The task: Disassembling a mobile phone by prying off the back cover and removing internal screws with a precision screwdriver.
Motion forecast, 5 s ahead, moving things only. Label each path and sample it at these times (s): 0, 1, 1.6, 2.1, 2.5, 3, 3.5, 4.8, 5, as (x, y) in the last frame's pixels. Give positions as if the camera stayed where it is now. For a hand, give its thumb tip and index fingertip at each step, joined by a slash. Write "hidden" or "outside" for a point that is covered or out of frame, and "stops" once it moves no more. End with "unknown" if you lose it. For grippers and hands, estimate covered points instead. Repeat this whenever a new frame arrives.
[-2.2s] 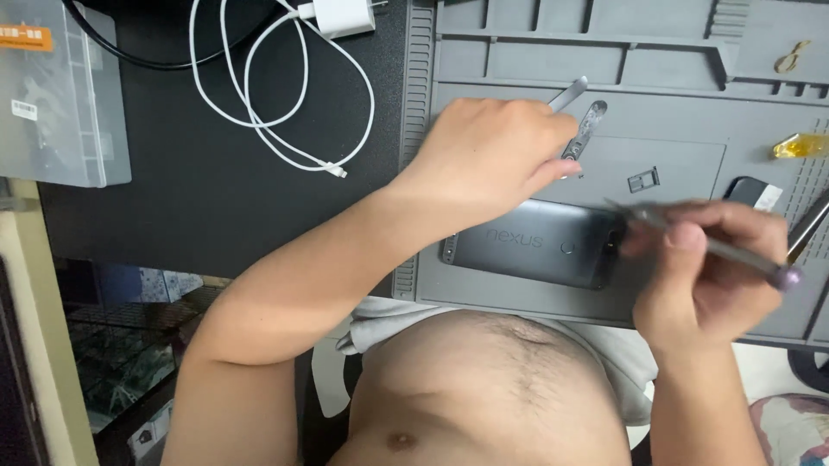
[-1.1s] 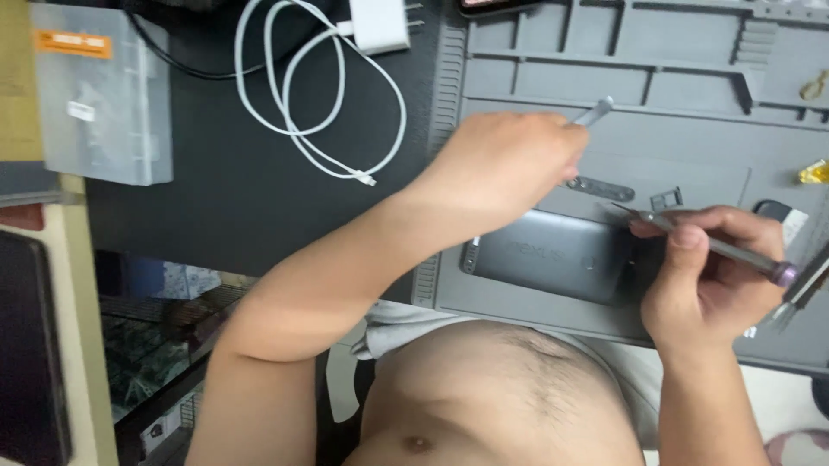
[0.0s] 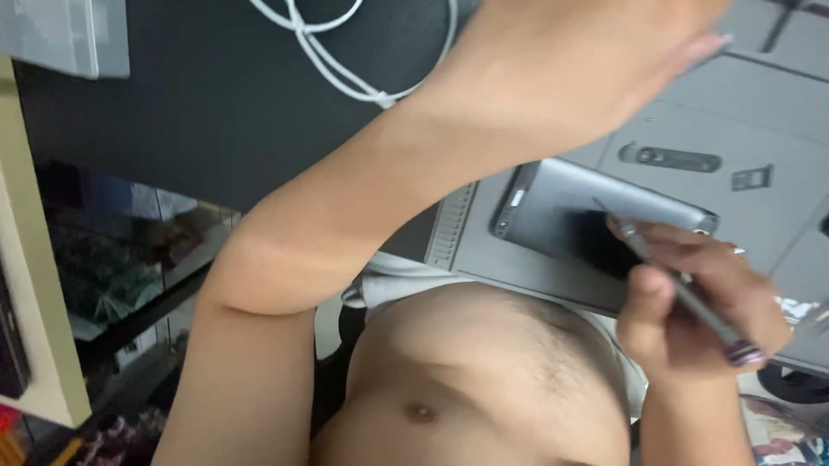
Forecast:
precision screwdriver with purple cap: (676, 285) (554, 256) hidden hidden hidden hidden hidden hidden (779, 350)
right hand: (647, 264)/(656, 253) (536, 242)/(548, 241) (526, 189)/(585, 245) (630, 244)/(573, 254) (601, 238)/(586, 269) (632, 249)/(577, 262) (600, 241)/(553, 268) (614, 317)/(644, 292) (733, 374)/(772, 343)

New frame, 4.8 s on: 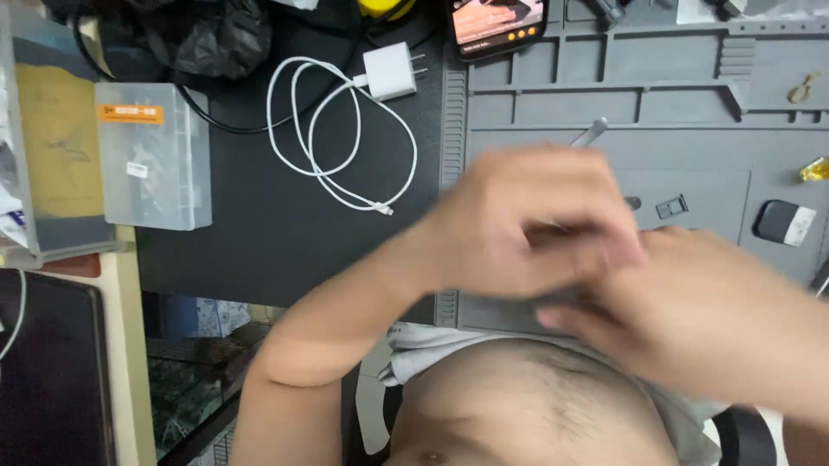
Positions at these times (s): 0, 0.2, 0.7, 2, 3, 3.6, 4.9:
precision screwdriver with purple cap: hidden (666, 323) (676, 293) (676, 299) (667, 297) (680, 293) (666, 292)
left hand: (631, 252)/(634, 245) (655, 266)/(684, 258) (686, 226)/(713, 225) (684, 241)/(700, 225) (666, 231)/(707, 221) (643, 227)/(664, 238) (641, 242)/(637, 257)
right hand: (555, 326)/(577, 304) (640, 348)/(664, 320) (656, 333)/(665, 318) (661, 338)/(667, 312) (652, 335)/(688, 308) (670, 332)/(614, 288) (653, 331)/(619, 287)

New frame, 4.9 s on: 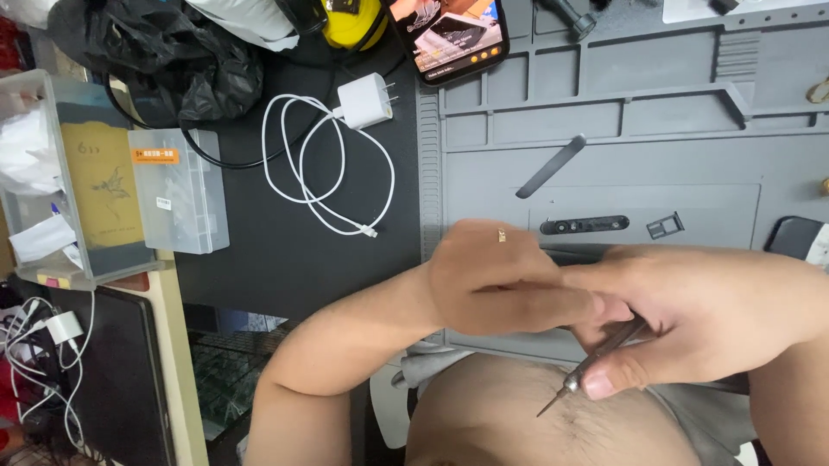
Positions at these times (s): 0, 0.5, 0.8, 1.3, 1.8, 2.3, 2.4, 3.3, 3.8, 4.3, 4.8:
left hand: (575, 295)/(573, 310) (580, 285)/(594, 296) (578, 279)/(594, 292) (589, 279)/(596, 288) (584, 272)/(595, 286) (583, 276)/(595, 291) (575, 278)/(596, 291) (581, 292)/(587, 297) (576, 284)/(589, 295) (582, 287)/(587, 296) (591, 294)/(592, 298)
right hand: (586, 390)/(562, 336) (580, 382)/(631, 351) (576, 379)/(620, 347) (573, 374)/(616, 343) (571, 372)/(616, 344) (570, 376)/(613, 341) (570, 376)/(608, 343) (568, 377)/(582, 345) (570, 378)/(583, 345) (570, 376)/(599, 346) (572, 380)/(590, 344)

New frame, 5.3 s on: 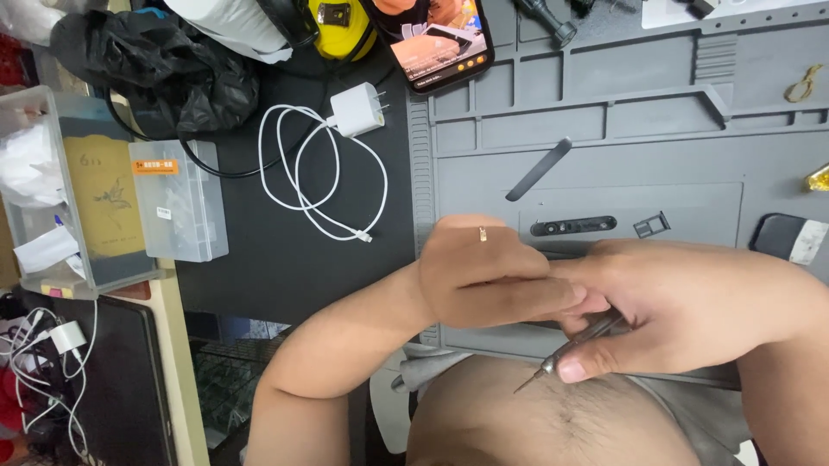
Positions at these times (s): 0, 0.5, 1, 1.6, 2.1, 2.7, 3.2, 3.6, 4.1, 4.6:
precision screwdriver with purple cap: (587, 335) (588, 336) (586, 335) (585, 336) (583, 343) (572, 345) (571, 342) (570, 337) (578, 338) (577, 339)
left hand: (583, 296)/(575, 294) (579, 294)/(575, 294) (580, 292)/(576, 294) (590, 304)/(588, 293) (546, 287)/(573, 311) (543, 308)/(554, 314) (548, 287)/(574, 308) (552, 280)/(577, 304) (561, 286)/(583, 302) (560, 276)/(587, 296)
right hand: (558, 374)/(583, 343) (557, 375)/(592, 340) (557, 376)/(595, 344) (557, 373)/(588, 348) (557, 379)/(590, 348) (551, 377)/(585, 337) (552, 375)/(499, 324) (551, 376)/(491, 320) (550, 378)/(494, 334) (549, 378)/(494, 341)

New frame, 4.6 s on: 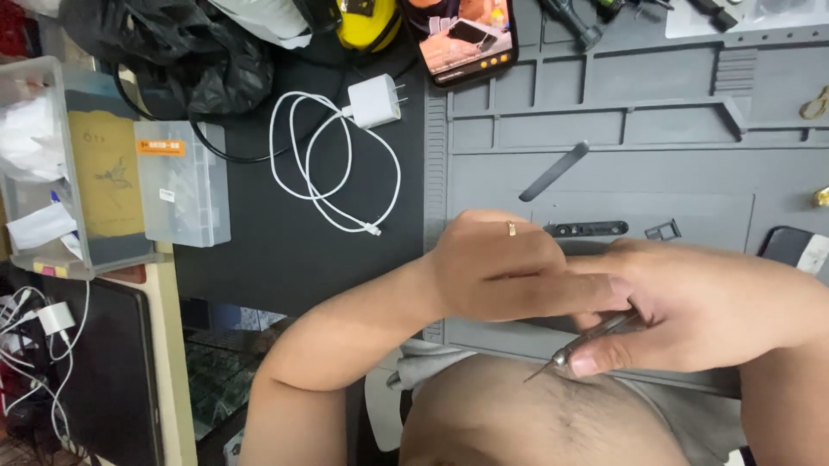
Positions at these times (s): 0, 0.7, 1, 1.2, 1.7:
precision screwdriver with purple cap: (597, 333) (595, 333) (597, 333) (585, 348) (760, 304)
left hand: (586, 269)/(616, 289) (585, 275)/(612, 292) (593, 292)/(625, 294) (589, 335)/(579, 310) (303, 198)/(390, 196)
right hand: (569, 370)/(511, 333) (566, 369)/(592, 349) (573, 369)/(598, 350) (562, 384)/(561, 335) (776, 304)/(735, 277)

